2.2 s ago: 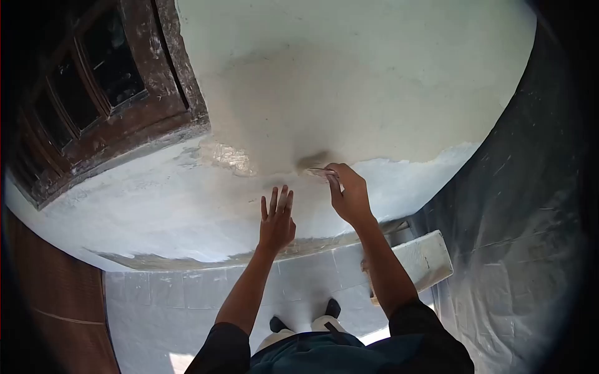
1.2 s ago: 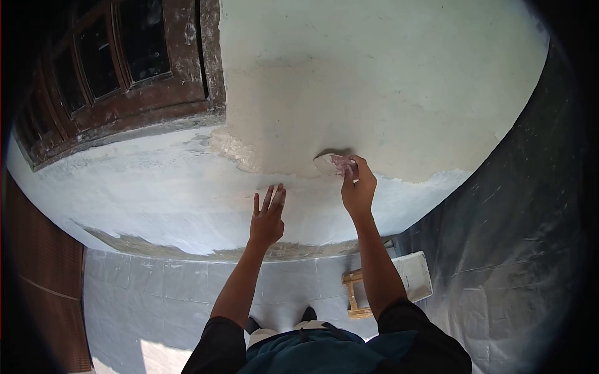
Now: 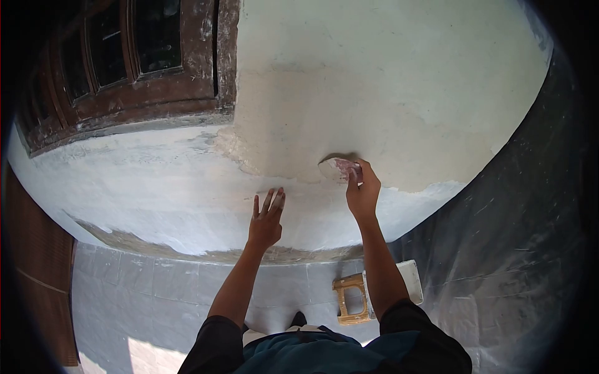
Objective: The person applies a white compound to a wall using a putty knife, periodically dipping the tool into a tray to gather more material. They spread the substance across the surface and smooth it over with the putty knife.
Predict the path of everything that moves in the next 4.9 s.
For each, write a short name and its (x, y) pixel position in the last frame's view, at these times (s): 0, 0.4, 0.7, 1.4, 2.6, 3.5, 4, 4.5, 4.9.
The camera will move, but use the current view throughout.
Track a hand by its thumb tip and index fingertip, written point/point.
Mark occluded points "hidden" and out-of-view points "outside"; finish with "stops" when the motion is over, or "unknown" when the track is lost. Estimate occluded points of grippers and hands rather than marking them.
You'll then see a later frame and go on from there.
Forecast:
red plastic putty scraper: (340, 169) (338, 170) (332, 172) (334, 179) (321, 178) (328, 184) (332, 189) (309, 180) (297, 177)
right hand: (352, 171)/(354, 161) (347, 174)/(350, 162) (343, 174)/(345, 163) (347, 181)/(349, 171) (335, 182)/(336, 173) (341, 190)/(344, 184) (339, 191)/(342, 185) (327, 187)/(329, 180) (315, 184)/(317, 177)

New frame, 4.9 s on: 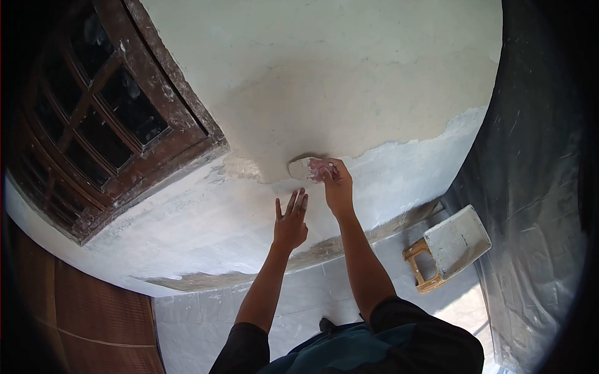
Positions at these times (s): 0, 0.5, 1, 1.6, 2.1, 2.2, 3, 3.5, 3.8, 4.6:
red plastic putty scraper: (310, 169) (342, 167) (353, 167) (358, 166) (356, 166) (359, 167) (373, 179) (405, 209) (443, 231) (481, 241)
right hand: (329, 169)/(329, 162) (353, 168)/(354, 161) (364, 165)/(363, 160) (369, 165)/(370, 158) (365, 165)/(364, 159) (366, 166)/(365, 159) (383, 178)/(383, 172) (415, 207)/(415, 201) (450, 234)/(450, 229) (485, 243)/(486, 239)

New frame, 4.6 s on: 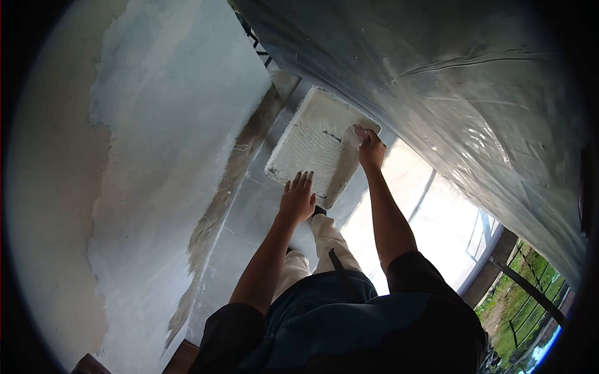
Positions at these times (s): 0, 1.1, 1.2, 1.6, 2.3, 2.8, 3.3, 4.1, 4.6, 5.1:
red plastic putty scraper: (358, 137) (348, 133) (347, 135) (344, 144) (352, 136) (322, 161) (233, 200) (118, 291) (112, 300) (112, 286)
left hand: (313, 195)/(309, 172) (302, 211)/(295, 189) (301, 211)/(293, 189) (297, 216)/(288, 195) (297, 216)/(288, 196) (280, 218)/(268, 197) unknown
right hand: (366, 139)/(365, 130) (352, 133)/(350, 129) (352, 134)/(350, 131) (347, 137)/(349, 136) (351, 133)/(355, 134) (333, 156)/(330, 155) (243, 202)/(236, 190) (133, 299)/(122, 288) (127, 305)/(115, 308) (126, 293)/(115, 295)

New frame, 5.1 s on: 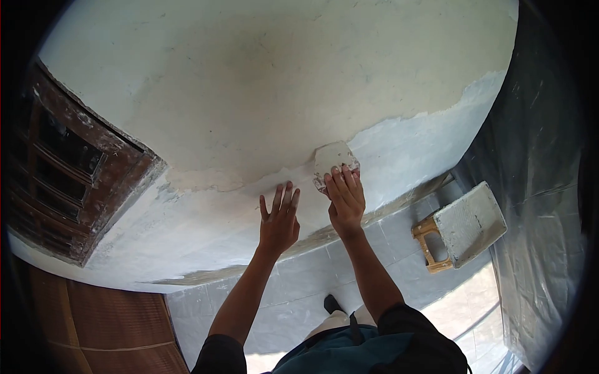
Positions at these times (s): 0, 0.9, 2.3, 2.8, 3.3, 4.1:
red plastic putty scraper: (335, 165) (336, 186) (346, 142) (352, 135) (348, 144) (380, 146)
right hand: (333, 187)/(327, 174) (335, 204)/(328, 193) (360, 139)/(360, 124) (362, 137)/(363, 122) (368, 142)/(368, 130) (385, 144)/(388, 136)

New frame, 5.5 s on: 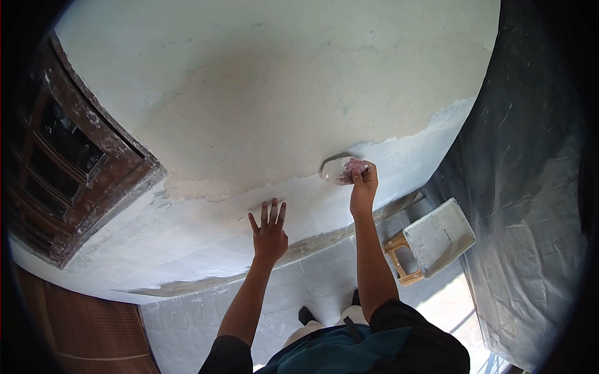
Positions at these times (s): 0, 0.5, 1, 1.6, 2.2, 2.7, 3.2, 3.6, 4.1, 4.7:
red plastic putty scraper: (343, 170) (322, 169) (337, 172) (310, 182) (337, 175) (341, 168) (360, 173) (370, 198) (413, 231) (468, 242)
right hand: (353, 168)/(355, 160) (337, 170)/(338, 162) (345, 172)/(348, 166) (327, 180)/(331, 173) (343, 174)/(347, 167) (356, 167)/(357, 161) (371, 172)/(371, 169) (380, 196)/(381, 192) (423, 232)/(422, 228) (473, 243)/(473, 243)

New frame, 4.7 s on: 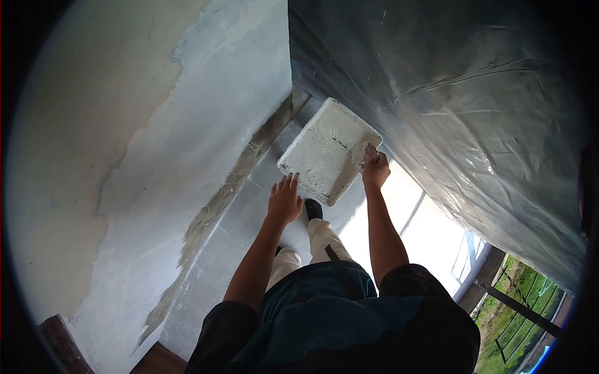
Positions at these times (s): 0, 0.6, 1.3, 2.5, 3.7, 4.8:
red plastic putty scraper: (364, 156) (367, 145) (361, 149) (333, 163) (122, 224) (132, 212)
left hand: (298, 198)/(295, 174) (321, 187)/(317, 165) (315, 197)/(309, 177) (292, 210)/(281, 190) (146, 254)/(125, 240) (145, 246)/(127, 235)
right hand: (372, 156)/(373, 153) (368, 144)/(370, 143) (361, 142)/(365, 150) (342, 157)/(340, 157) (141, 232)/(124, 228) (137, 225)/(126, 222)

